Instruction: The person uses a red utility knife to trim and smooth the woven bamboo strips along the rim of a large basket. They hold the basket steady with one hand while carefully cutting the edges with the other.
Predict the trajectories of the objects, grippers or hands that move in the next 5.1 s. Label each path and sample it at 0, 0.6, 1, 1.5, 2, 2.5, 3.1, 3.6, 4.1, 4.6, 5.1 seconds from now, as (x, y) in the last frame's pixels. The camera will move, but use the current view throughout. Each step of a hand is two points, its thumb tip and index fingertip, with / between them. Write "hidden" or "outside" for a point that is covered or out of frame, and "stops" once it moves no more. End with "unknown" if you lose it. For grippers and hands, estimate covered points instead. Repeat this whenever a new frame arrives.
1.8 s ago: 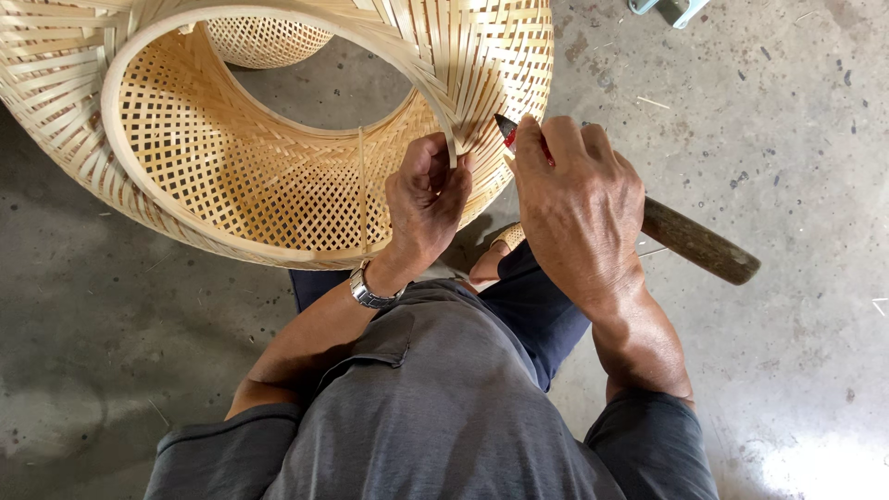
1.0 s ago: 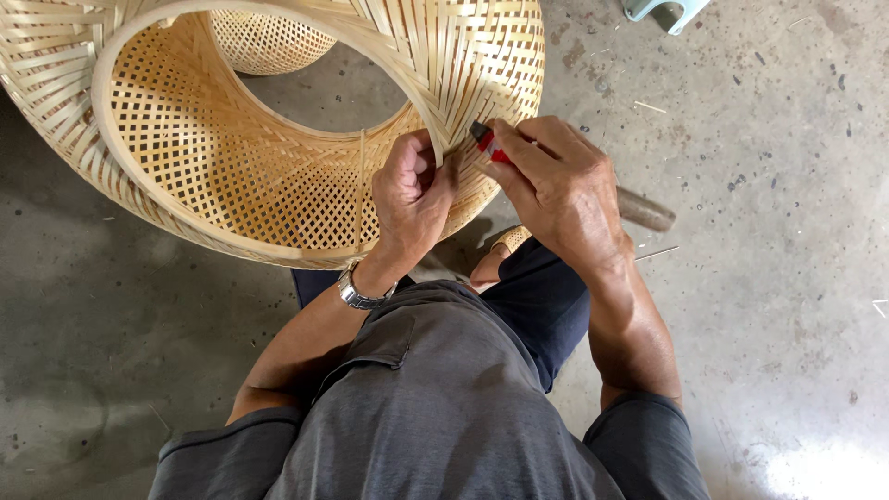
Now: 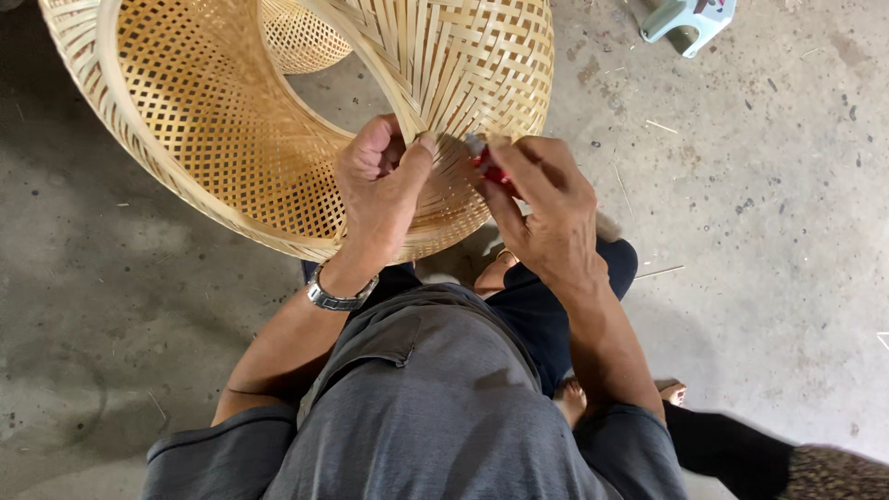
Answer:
large woven bamboo basket: (294, 90) (302, 93) (315, 95) (321, 97) (320, 94) (326, 97) (312, 102) (303, 100) (301, 104) (302, 104) (303, 89)
red knife with wooden handle: (542, 187) (552, 180) (553, 186) (554, 195) (555, 187) (575, 180) (580, 216) (601, 225) (583, 220) (560, 214) (556, 197)
left hand: (429, 139)/(429, 128) (442, 159)/(436, 143) (438, 165)/(434, 137) (435, 152)/(433, 139) (441, 142)/(432, 150) (458, 166)/(443, 134) (456, 172)/(443, 136) (471, 177)/(450, 142) (475, 178)/(451, 147) (450, 164)/(440, 144) (374, 92)/(419, 111)
right hand: (484, 182)/(493, 139) (477, 169)/(456, 139) (478, 188)/(467, 153) (480, 178)/(487, 145) (496, 181)/(564, 90) (556, 146)/(578, 103) (501, 197)/(525, 158) (499, 197)/(528, 160) (492, 198)/(512, 166) (508, 193)/(526, 151) (504, 179)/(560, 95)

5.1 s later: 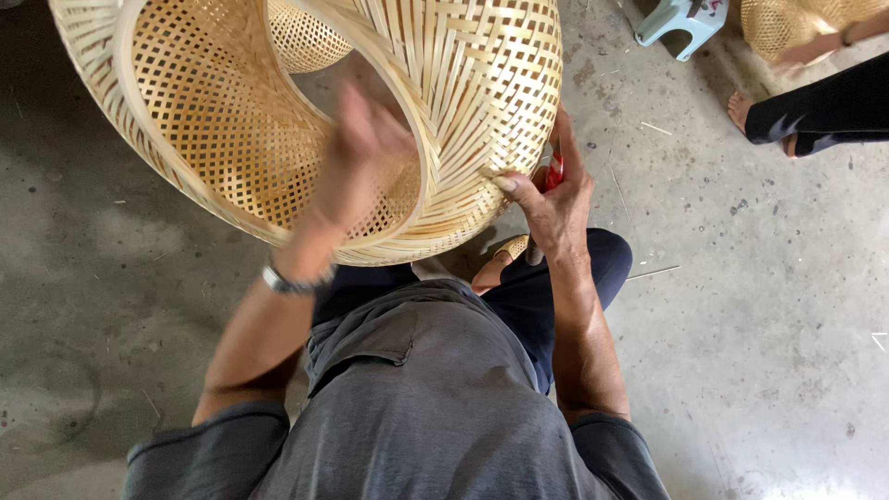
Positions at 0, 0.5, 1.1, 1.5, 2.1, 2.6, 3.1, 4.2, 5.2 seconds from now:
large woven bamboo basket: (306, 86) (296, 68) (311, 68) (315, 71) (313, 78) (323, 80) stops
red knife with wooden handle: (547, 197) (538, 195) (524, 177) (533, 189) (531, 194) (531, 198) (524, 202) (544, 185) (539, 199)
left hand: (374, 89)/(416, 110) (364, 7)/(383, 15) (441, 96)/(432, 57) (444, 128)/(415, 54) (448, 140)/(420, 68) (435, 157)/(420, 77) (449, 152)/(415, 74) (436, 138)/(409, 63) (454, 156)/(434, 88)
right hand: (496, 178)/(552, 101) (496, 170)/(524, 133) (505, 154)/(522, 121) (493, 164)/(516, 129) (475, 164)/(499, 125) (472, 168)/(494, 132) (454, 167)/(477, 132) (507, 156)/(552, 113) (476, 175)/(501, 135)

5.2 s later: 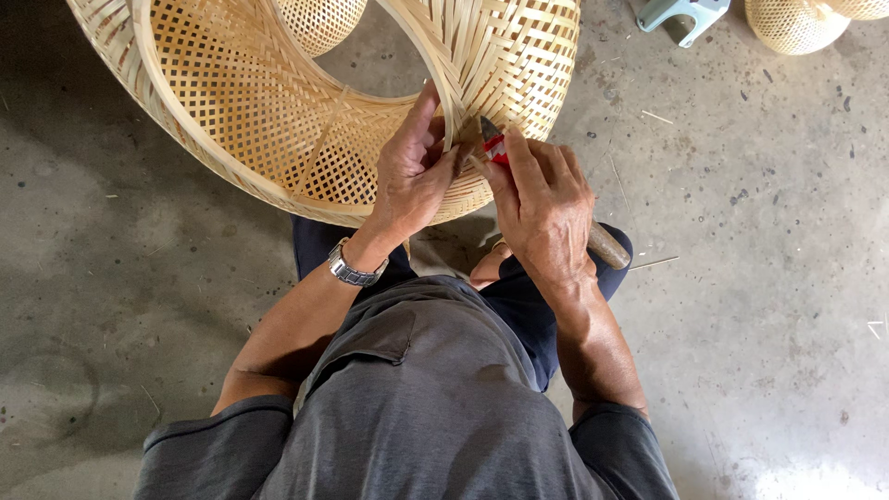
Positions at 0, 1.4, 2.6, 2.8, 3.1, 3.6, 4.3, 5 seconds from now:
large woven bamboo basket: (322, 67) (327, 69) (326, 66) (327, 68) (332, 66) (338, 71) stops
left hand: (460, 146)/(440, 74) (467, 151)/(448, 78) (467, 145)/(438, 76) (463, 145)/(436, 77) (449, 137)/(433, 83) (449, 137)/(427, 135) (447, 145)/(432, 143) (442, 139)/(434, 140)
right hand: (484, 167)/(512, 124) (485, 161)/(511, 124) (479, 168)/(503, 135) (478, 162)/(501, 128) (500, 161)/(517, 130) (533, 146)/(554, 112) (530, 151)/(551, 116) (525, 151)/(547, 118)

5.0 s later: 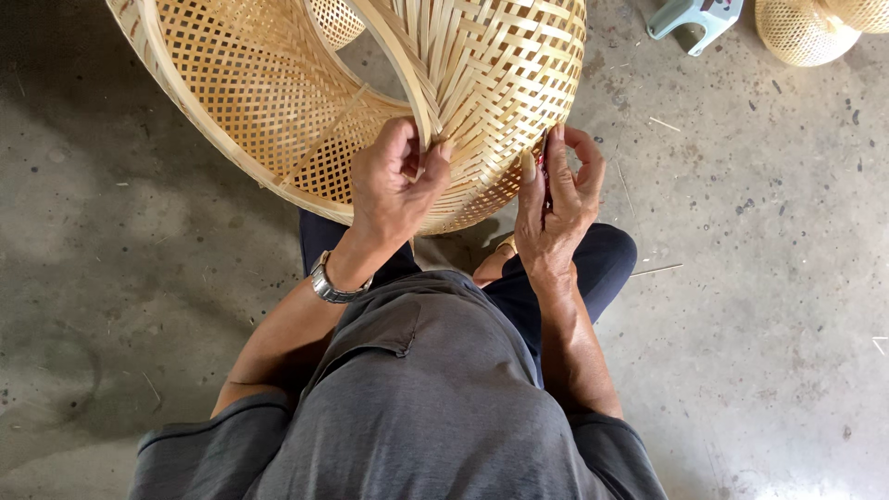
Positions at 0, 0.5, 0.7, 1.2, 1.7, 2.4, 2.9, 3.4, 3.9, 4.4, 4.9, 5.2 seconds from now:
large woven bamboo basket: (344, 72) (344, 69) (343, 68) (336, 73) (328, 73) (317, 71) (313, 69) (311, 75) (322, 79) stops
red knife with wooden handle: (546, 189) (544, 189) (547, 187) (551, 182) (562, 182) (510, 234) (500, 211) (518, 202) (563, 155) (567, 147) (581, 160) (570, 170)
left hand: (445, 142)/(436, 143) (435, 132)/(435, 137) (441, 138)/(440, 136) (448, 145)/(448, 136) (454, 144)/(450, 130) (451, 140)/(449, 119) (462, 138)/(453, 123) (455, 145)/(452, 126) (465, 153)/(456, 134) (459, 154)/(449, 134) (458, 148)/(445, 132) (460, 155)/(445, 138)
right hand: (529, 157)/(552, 124) (527, 158)/(553, 123) (530, 157)/(555, 123) (535, 153)/(555, 118) (545, 150)/(561, 111) (475, 208)/(475, 131) (485, 162)/(473, 141) (467, 171)/(469, 141) (500, 159)/(464, 135) (499, 154)/(470, 136) (513, 129)/(540, 85) (508, 175)/(581, 62)

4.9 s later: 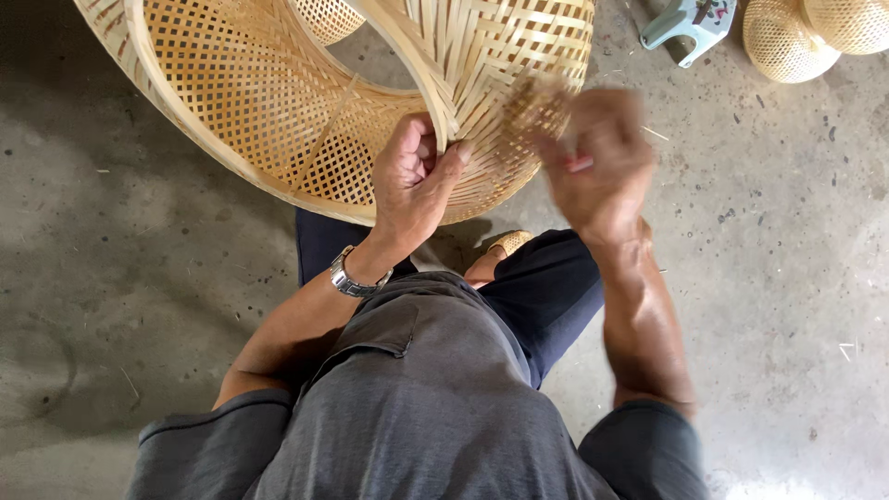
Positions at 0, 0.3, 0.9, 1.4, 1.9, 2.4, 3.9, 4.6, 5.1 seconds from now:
large woven bamboo basket: (333, 67) (337, 62) (337, 58) (303, 48) (290, 39) (280, 46) (281, 52) stops
red knife with wooden handle: (590, 161) (578, 170) (567, 186) (534, 169) (528, 160) (522, 165) (509, 215) (498, 200) (512, 209)
left hand: (468, 145)/(457, 128) (473, 152)/(458, 134) outside outside (423, 30)/(437, 20) (447, 124)/(382, 42) (447, 126)/(440, 115) (446, 131)/(444, 116) (437, 139)/(447, 114)
right hand: (524, 128)/(553, 85) (519, 173)/(592, 65) (515, 179)/(589, 91) (498, 137)/(555, 99) (477, 121)/(557, 67) (471, 129)/(540, 69) (499, 163)/(483, 171) (478, 140)/(471, 151) (477, 141)/(478, 169)

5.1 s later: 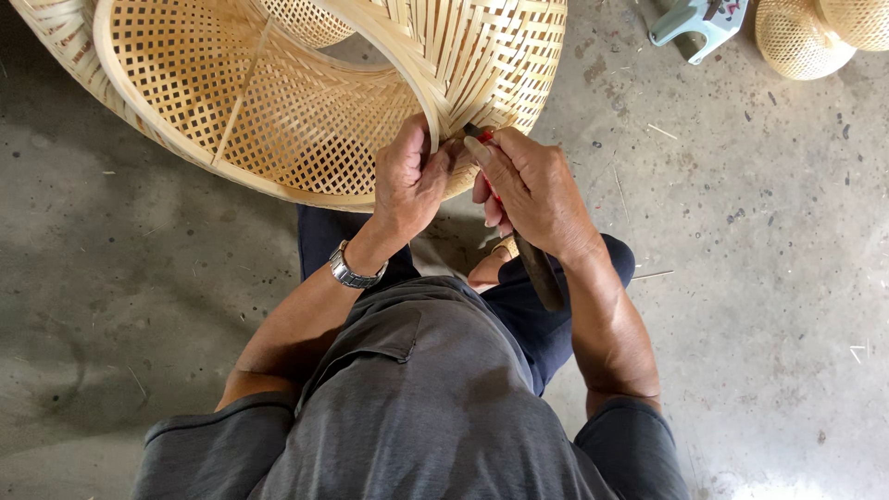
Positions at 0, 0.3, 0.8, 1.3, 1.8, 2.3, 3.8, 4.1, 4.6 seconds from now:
large woven bamboo basket: (292, 62) (294, 62) (292, 59) (306, 59) (324, 65) (321, 67) (299, 42) (295, 42) (302, 38)
red knife with wooden handle: (514, 217) (511, 225) (511, 208) (504, 204) (508, 209) (506, 210) (544, 190) (540, 182) (560, 205)
left hand: (440, 146)/(450, 122) (441, 143)/(450, 122) (445, 137)/(440, 125) (442, 137)/(430, 132) (444, 149)/(417, 150) (442, 149)/(415, 154) (419, 70)/outside (453, 134)/(420, 47) (455, 136)/(420, 62)
right hand: (478, 149)/(480, 176) (478, 148)/(474, 175) (499, 158)/(490, 169) (480, 166)/(476, 164) (487, 170)/(476, 175) (487, 170)/(476, 171) (522, 138)/(561, 102) (501, 139)/(557, 86) (586, 139)/(572, 126)

